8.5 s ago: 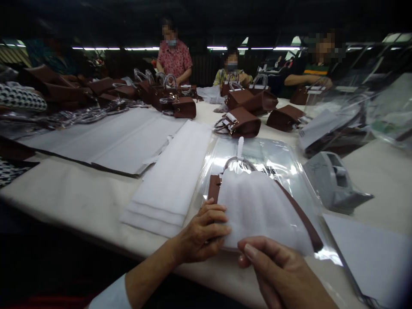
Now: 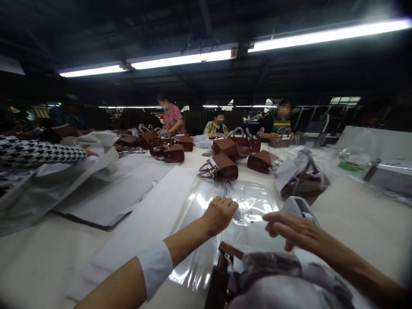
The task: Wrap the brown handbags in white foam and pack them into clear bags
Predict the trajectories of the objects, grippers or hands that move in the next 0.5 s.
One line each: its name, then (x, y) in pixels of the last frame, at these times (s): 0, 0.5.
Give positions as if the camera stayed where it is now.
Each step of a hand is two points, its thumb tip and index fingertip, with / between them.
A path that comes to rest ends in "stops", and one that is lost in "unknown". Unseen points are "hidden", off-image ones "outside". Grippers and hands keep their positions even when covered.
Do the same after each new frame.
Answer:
left hand: (232, 211)/(233, 212) (243, 214)/(241, 214)
right hand: (266, 228)/(265, 229) (266, 214)/(266, 220)

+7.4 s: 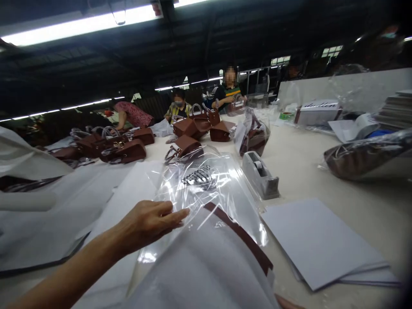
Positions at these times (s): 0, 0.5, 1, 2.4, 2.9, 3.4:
brown handbag wrapped in white foam: hidden (226, 260) (233, 242) (232, 244) (233, 240) (216, 239)
clear plastic bag with black logo: (200, 197) (199, 201) (205, 190) (203, 198) (191, 198) (179, 189)
left hand: (180, 222)/(189, 213) (175, 249)/(184, 249) (204, 238)/(215, 225) (174, 242)/(174, 250) (171, 272)/(178, 259) (168, 246)/(172, 243)

